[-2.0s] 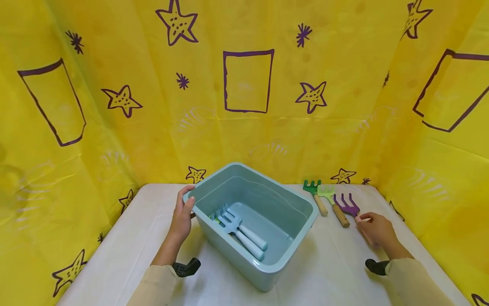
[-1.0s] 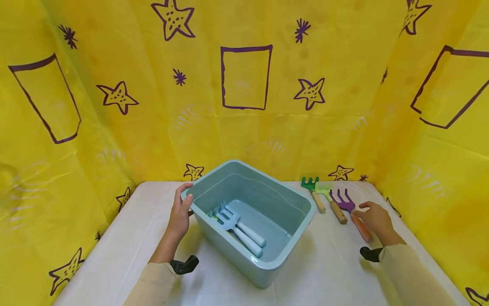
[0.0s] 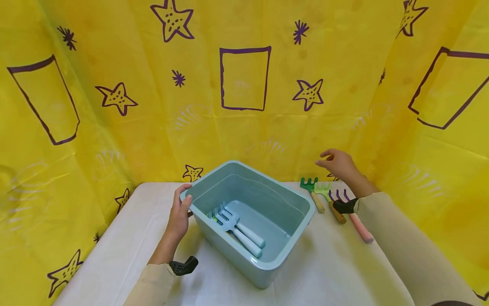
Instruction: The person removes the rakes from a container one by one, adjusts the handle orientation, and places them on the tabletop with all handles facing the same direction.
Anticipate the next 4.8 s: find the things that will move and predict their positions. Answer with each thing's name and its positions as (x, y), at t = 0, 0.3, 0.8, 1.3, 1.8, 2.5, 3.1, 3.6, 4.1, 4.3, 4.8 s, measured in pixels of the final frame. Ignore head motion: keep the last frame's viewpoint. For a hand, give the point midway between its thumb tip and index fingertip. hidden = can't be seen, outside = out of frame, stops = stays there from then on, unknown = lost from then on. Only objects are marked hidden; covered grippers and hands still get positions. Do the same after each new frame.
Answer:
light blue plastic rake: (239, 226) (239, 226) (239, 226) (239, 226) (239, 226) (239, 226) (239, 226) (241, 227) (240, 224) (239, 225) (236, 215)
right hand: (317, 160) (296, 155) (268, 152) (240, 168) (228, 188) (230, 219) (232, 230) (234, 229) (234, 228) (233, 230) (230, 220)

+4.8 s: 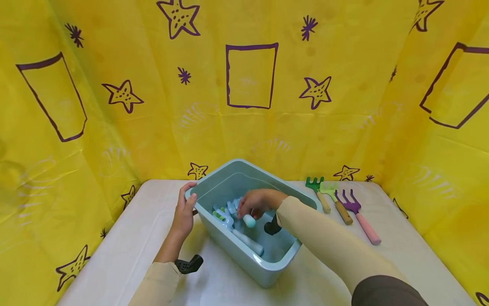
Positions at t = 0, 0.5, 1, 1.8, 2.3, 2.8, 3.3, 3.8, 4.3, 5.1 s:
light blue plastic rake: (241, 214) (240, 203) (255, 189) (301, 177) (337, 192) (361, 209) (380, 224) (392, 232) (394, 237) (391, 238)
right hand: (235, 219) (235, 207) (251, 192) (298, 180) (334, 193) (357, 209) (379, 226) (394, 233) (397, 240) (396, 245)

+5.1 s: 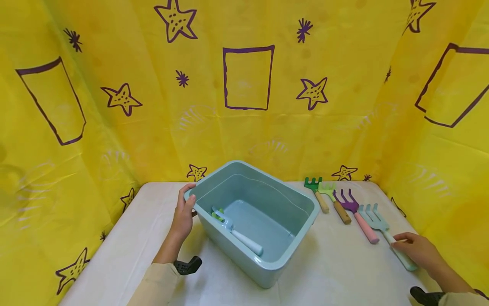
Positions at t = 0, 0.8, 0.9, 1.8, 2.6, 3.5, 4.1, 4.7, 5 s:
right hand: (394, 243) (386, 214) (381, 209) (324, 180) (269, 177) (227, 196) (226, 220) (230, 236) (231, 235)

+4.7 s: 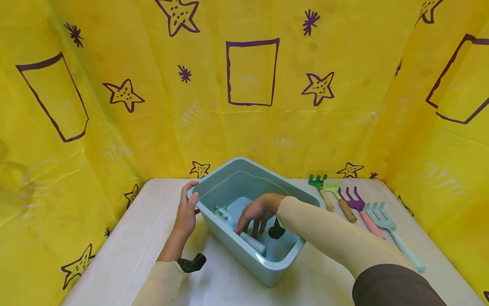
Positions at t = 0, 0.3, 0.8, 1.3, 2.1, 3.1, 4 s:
light blue plastic rake: (240, 233) (240, 232) (239, 226) (235, 212) (245, 175) (307, 163) (356, 191)
right hand: (233, 234) (234, 234) (237, 233) (234, 218) (243, 183) (307, 169) (356, 196)

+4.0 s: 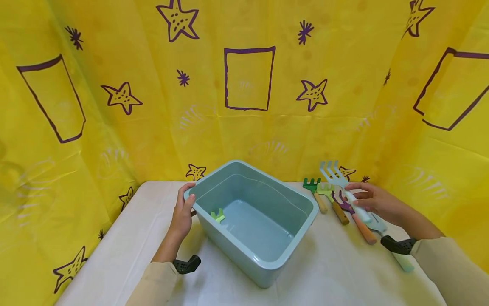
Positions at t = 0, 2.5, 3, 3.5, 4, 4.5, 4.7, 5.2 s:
light blue plastic rake: (348, 193) hidden hidden (420, 260) stops

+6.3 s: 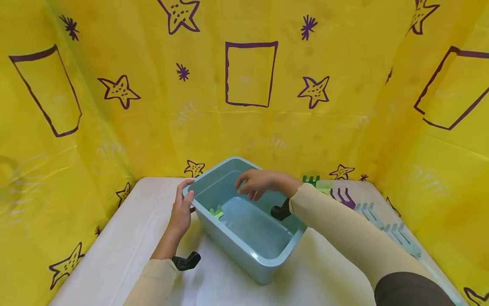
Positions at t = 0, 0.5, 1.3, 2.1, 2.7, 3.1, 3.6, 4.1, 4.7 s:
light green rake with wooden handle: (219, 213) (219, 213) (219, 213) (233, 212) (234, 211) (236, 199) (258, 174) (293, 165) (318, 194)
right hand: (233, 192) (219, 211) (231, 239) (236, 230) (234, 213) (238, 203) (264, 181) (296, 174) (317, 204)

